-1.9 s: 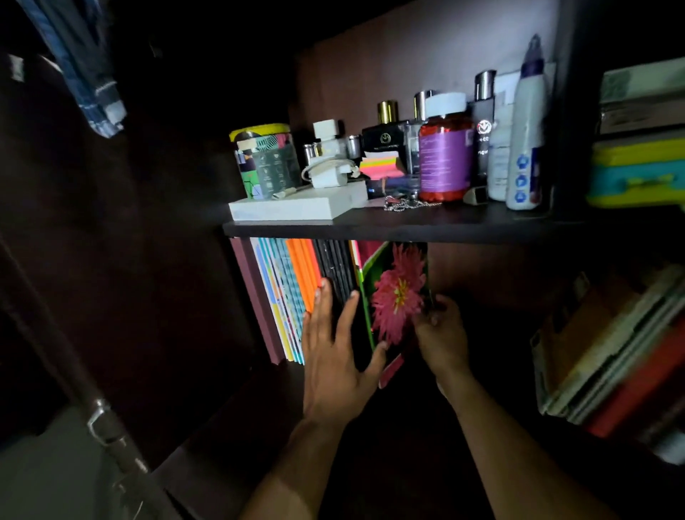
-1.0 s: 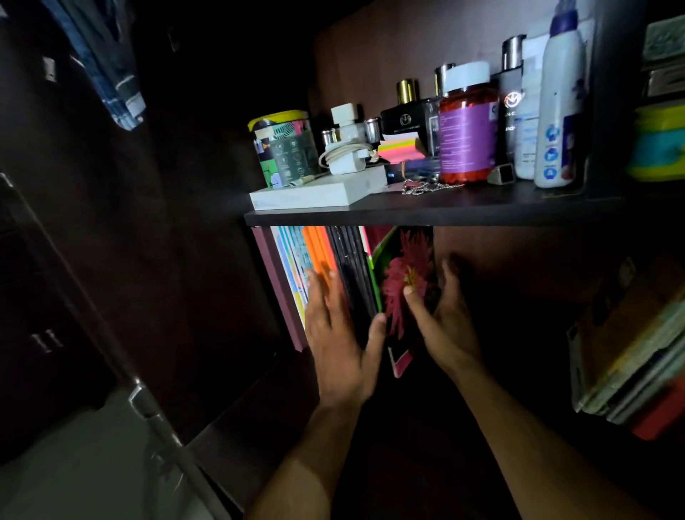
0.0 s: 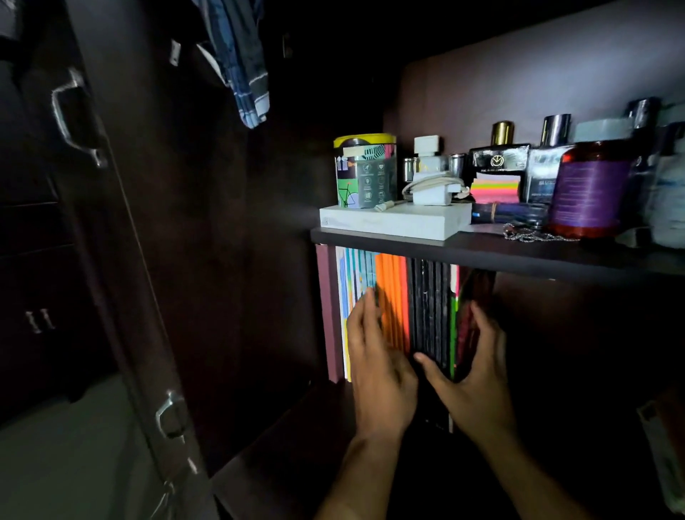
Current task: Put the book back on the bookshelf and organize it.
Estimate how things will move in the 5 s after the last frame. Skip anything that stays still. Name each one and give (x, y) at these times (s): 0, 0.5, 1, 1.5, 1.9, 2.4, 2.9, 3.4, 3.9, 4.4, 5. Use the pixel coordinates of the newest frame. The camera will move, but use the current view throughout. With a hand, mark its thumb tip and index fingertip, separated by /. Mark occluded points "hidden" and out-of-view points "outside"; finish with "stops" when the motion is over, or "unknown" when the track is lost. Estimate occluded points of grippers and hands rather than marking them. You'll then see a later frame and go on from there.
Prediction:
notebook with pink flower cover: (467, 311) (470, 311) (477, 328) (544, 389) stops
left hand: (386, 359)/(371, 290) (378, 345)/(376, 285) (407, 377)/(386, 319) unknown
right hand: (420, 354)/(472, 305) (415, 359)/(470, 303) (424, 374)/(482, 319) unknown

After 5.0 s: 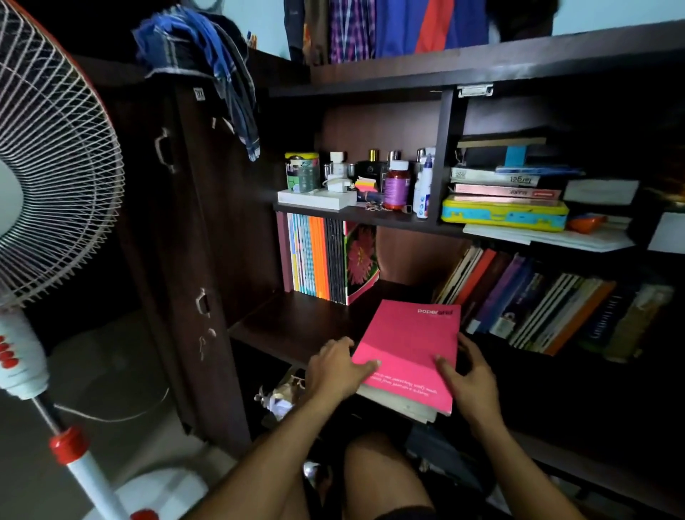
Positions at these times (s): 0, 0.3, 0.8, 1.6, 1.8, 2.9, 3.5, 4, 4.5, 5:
pink Papergrid notebook: (410, 351) (379, 309) (308, 276) (315, 277) (330, 277) (341, 250) hidden hidden hidden hidden
thick worn paperback book: (396, 403) (399, 387) (399, 387) (399, 387) (399, 387) (399, 387) (387, 372) (390, 367) (402, 361) (387, 310)
notebook with pink flower cover: (361, 261) (361, 261) (357, 252) (366, 261) (378, 260) (361, 251) (374, 257) stops
left hand: (377, 360)/(354, 347) (346, 342)/(341, 322) (305, 286)/(298, 276) (311, 294)/(304, 287) (318, 295)/(317, 292) (342, 289)/(348, 277) (382, 338)/(381, 330) (405, 334)/(394, 325) (384, 334)/(447, 328) (414, 320)/(391, 297)
right hand: (435, 356)/(455, 332) (415, 310)/(420, 279) (340, 276)/(357, 261) (356, 273)/(367, 255) (364, 270)/(384, 254) (355, 276)/(352, 261) (449, 336)/(457, 328) (449, 345)/(450, 332) (454, 346)/(445, 341) (473, 333)/(463, 327)

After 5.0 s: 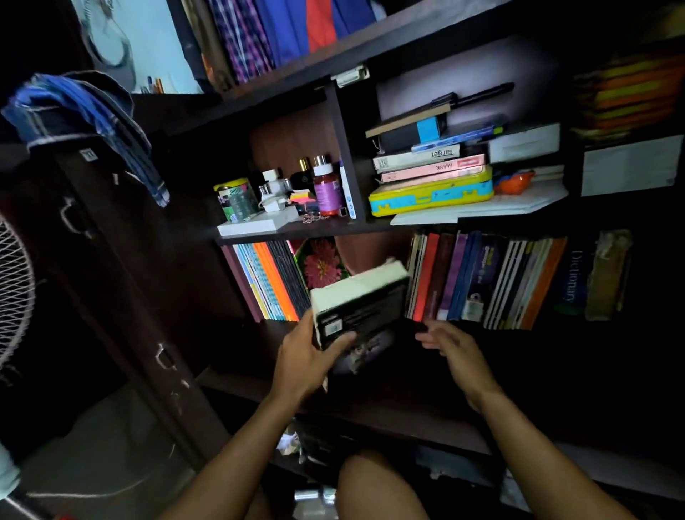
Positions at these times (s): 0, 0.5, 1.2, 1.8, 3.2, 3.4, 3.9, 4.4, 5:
thick worn paperback book: (362, 316) (329, 307) (348, 348) (374, 320) (384, 274) (399, 268) (398, 267) (392, 280) (392, 280)
left hand: (353, 333)/(333, 312) (341, 330)/(304, 331) (304, 354)/(326, 337) (347, 353)/(387, 328) (399, 295)/(377, 280) (409, 288)/(393, 273) (409, 290)/(391, 275) (463, 368)/(459, 326) unknown
right hand: (432, 328)/(420, 324) (356, 359)/(368, 317) (426, 301)/(392, 313) (372, 346)/(379, 310) (401, 310)/(401, 306) (401, 306)/(404, 292) (402, 304)/(406, 286) (474, 376)/(457, 351) unknown

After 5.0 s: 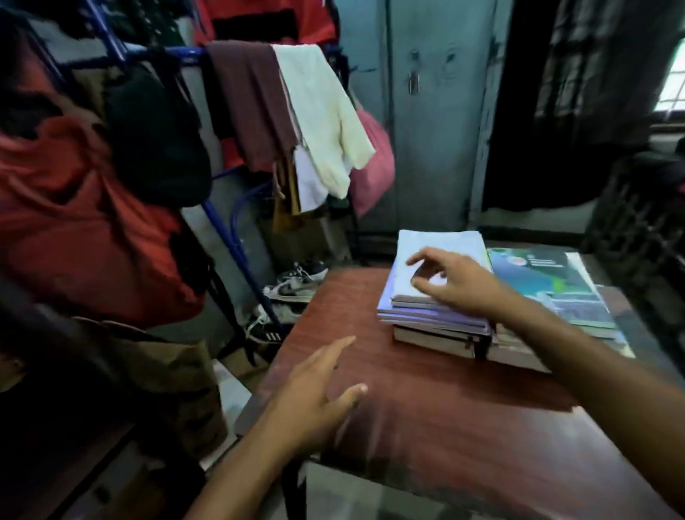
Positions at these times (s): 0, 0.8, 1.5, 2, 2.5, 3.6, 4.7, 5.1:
white booklet with orange markings: (437, 259) (438, 271) (360, 313) (321, 340) (201, 400) hidden hidden hidden
green butterfly notebook: hidden hidden (420, 330) (369, 368) (246, 460) outside outside outside
book stack with lavender top cover: (433, 322) (433, 322) (385, 386) (387, 374) (387, 374) hidden hidden hidden
left hand: (370, 386)/(358, 334) (387, 388)/(371, 346) (344, 352)/(324, 343) (293, 355)/(284, 348) (146, 426)/(112, 414) unknown
right hand: (415, 287)/(409, 273) (441, 251)/(464, 268) (380, 282)/(409, 298) (365, 308)/(394, 312) (277, 371)/(313, 364) outside unknown

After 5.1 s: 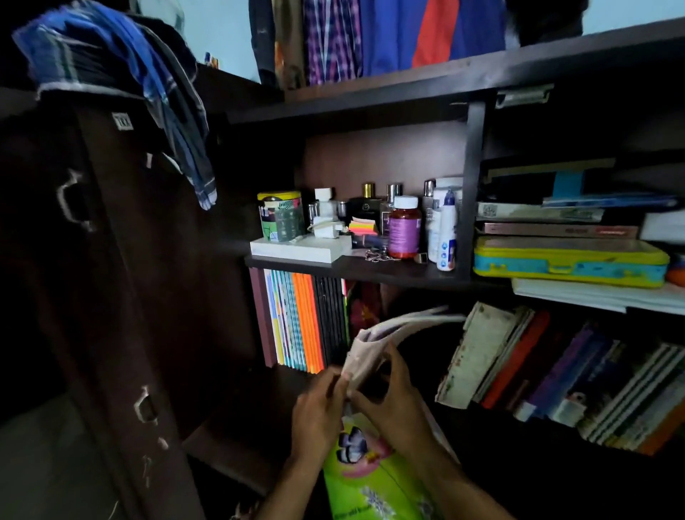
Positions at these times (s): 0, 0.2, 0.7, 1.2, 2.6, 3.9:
white booklet with orange markings: (383, 338) (393, 328) (359, 330) (348, 328) (366, 333) (370, 327)
left hand: (346, 375)/(345, 390) (362, 366)/(360, 376) (351, 371)/(343, 372) (349, 375)/(345, 382) (372, 305)/(370, 328) (376, 425)/(353, 401)
right hand: (344, 393)/(384, 345) (362, 374)/(395, 333) (387, 347)/(402, 327) (366, 349)/(389, 324) (371, 346)/(382, 322) (376, 367)/(376, 354)

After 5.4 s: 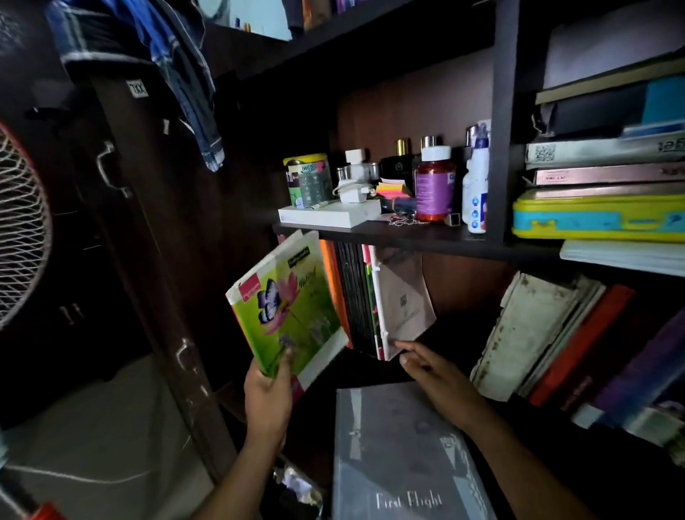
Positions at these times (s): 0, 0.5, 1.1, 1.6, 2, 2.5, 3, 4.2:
white booklet with orange markings: (404, 298) (399, 295) (403, 291) (403, 300) (405, 291) (439, 295) (441, 295) (408, 294)
green butterfly notebook: (291, 311) (289, 319) (305, 314) (308, 316) (306, 314) (287, 314) (349, 315) (377, 290)
left hand: (292, 348)/(289, 339) (298, 346)/(296, 344) (306, 352)/(306, 346) (310, 354)/(309, 348) (307, 352)/(308, 351) (286, 352)/(286, 348) (338, 353)/(344, 347) (382, 355)/(370, 304)
right hand: (400, 359)/(391, 344) (388, 357)/(379, 331) (391, 353)/(391, 334) (419, 337)/(421, 325) (392, 354)/(403, 315) (406, 345)/(424, 319) (408, 345)/(421, 323) (398, 365)/(397, 323)

